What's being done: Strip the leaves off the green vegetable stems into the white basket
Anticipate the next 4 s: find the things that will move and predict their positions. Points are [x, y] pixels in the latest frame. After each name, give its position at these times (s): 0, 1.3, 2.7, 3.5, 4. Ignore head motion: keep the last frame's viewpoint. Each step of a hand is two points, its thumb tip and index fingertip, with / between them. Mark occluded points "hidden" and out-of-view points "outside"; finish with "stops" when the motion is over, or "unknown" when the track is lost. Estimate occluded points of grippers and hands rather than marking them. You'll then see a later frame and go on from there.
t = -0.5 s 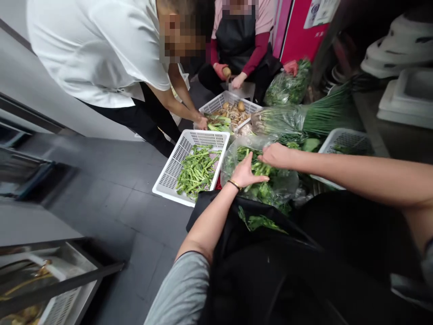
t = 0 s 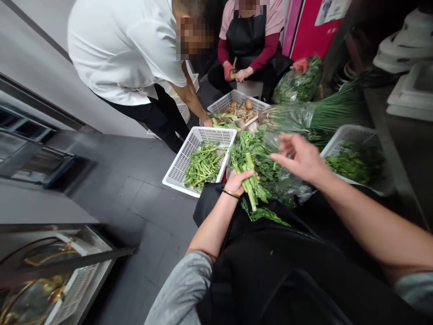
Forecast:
bunch of leafy green stems: [248, 172] [249, 173] [250, 179] [219, 168] [247, 172]
left hand: [256, 173]/[254, 170] [255, 184]/[252, 178] [259, 186]/[254, 179] [232, 168]/[229, 167] [254, 177]/[251, 173]
right hand: [268, 157]/[269, 143] [260, 171]/[259, 171] [261, 177]/[262, 180] [281, 187]/[284, 191] [255, 169]/[255, 171]

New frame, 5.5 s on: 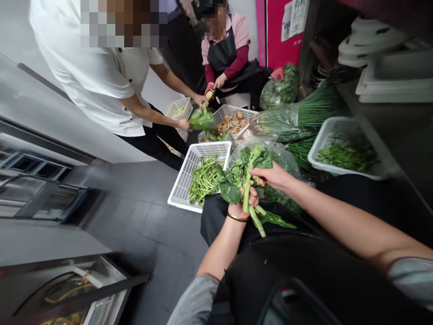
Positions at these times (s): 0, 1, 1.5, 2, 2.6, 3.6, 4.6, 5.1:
bunch of leafy green stems: [246, 185] [248, 187] [247, 183] [246, 183] [218, 166] [249, 176] [240, 178] [250, 178]
left hand: [246, 188]/[252, 189] [252, 194]/[251, 189] [259, 193]/[253, 192] [252, 189]/[253, 193] [227, 166]/[224, 169] [255, 188]/[253, 181] [241, 185]/[242, 176] [257, 185]/[256, 185]
right hand: [250, 170]/[254, 174] [261, 183]/[266, 188] [258, 169]/[256, 174] [254, 165]/[263, 173] [274, 167]/[273, 162] [259, 160]/[267, 167] [258, 185]/[257, 185] [253, 168]/[257, 177]

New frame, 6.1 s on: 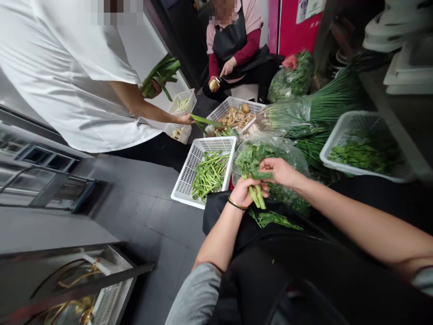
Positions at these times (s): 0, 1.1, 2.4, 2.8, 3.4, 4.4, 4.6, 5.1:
bunch of leafy green stems: [252, 176] [252, 171] [255, 173] [201, 163] [257, 173] [257, 187] [260, 186] [270, 191]
left hand: [263, 184]/[265, 182] [256, 180]/[254, 174] [264, 184]/[263, 185] [210, 166]/[209, 167] [259, 170]/[261, 172] [253, 175]/[257, 176] [257, 176]/[260, 176] [270, 182]/[272, 186]
right hand: [255, 169]/[259, 172] [262, 177]/[266, 182] [260, 173]/[264, 184] unknown

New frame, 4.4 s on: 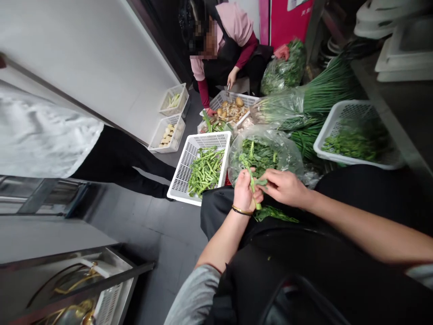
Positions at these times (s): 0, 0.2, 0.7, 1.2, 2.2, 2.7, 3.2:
bunch of leafy green stems: [252, 182] [255, 181] [266, 185] [255, 184] hidden hidden hidden
left hand: [248, 170]/[253, 170] [252, 171]/[255, 171] [265, 176]/[267, 180] [257, 176]/[265, 182] [255, 174]/[254, 169] stops
right hand: [262, 183]/[264, 184] [262, 180]/[273, 183] [275, 179]/[276, 185] [260, 171]/[265, 178] [244, 152]/[248, 151] [246, 151]/[244, 147] [250, 144]/[248, 139]

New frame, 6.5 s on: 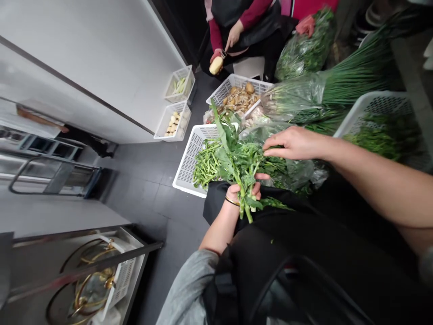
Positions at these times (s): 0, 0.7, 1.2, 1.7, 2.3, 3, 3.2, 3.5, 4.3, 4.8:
bunch of leafy green stems: [240, 167] [227, 183] [240, 174] [244, 178] [223, 179] [230, 174] [229, 175] [220, 171] [237, 175] [240, 179]
left hand: [243, 179]/[262, 177] [227, 182]/[231, 183] [242, 179]/[249, 170] [244, 189]/[256, 180] [233, 189]/[236, 176] [225, 167]/[235, 170] [230, 179]/[242, 173] [215, 168]/[227, 164] [231, 183]/[247, 182] [232, 189]/[249, 186]
right hand: [266, 154]/[266, 153] [307, 148]/[314, 151] [277, 144]/[281, 150] [265, 166]/[265, 166] [265, 177]/[264, 176] [285, 179]/[284, 181] [273, 171]/[273, 175] [284, 191]/[282, 191] [264, 179]/[265, 177] [254, 177]/[256, 180]

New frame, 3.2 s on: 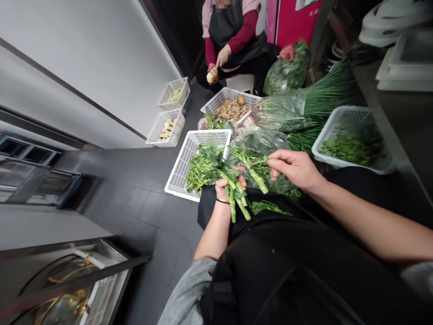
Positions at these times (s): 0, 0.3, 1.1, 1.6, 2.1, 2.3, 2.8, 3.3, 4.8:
bunch of leafy green stems: [225, 174] [216, 170] [233, 174] [235, 178] [237, 180] [242, 180] [241, 181] [243, 182] [246, 185]
left hand: [227, 175]/[238, 170] [212, 164]/[224, 162] [228, 179]/[243, 178] [229, 184]/[245, 182] [233, 186]/[253, 179] [237, 185]/[253, 183] [235, 176]/[251, 175] [240, 178]/[255, 180] [242, 183]/[261, 186]
right hand: [268, 163]/[268, 168] [278, 186]/[276, 187] [259, 174]/[259, 174] [250, 170]/[252, 174] [251, 165]/[264, 169] [255, 171]/[267, 175] [269, 171]/[272, 170] [263, 161]/[267, 165] [261, 164]/[268, 169]

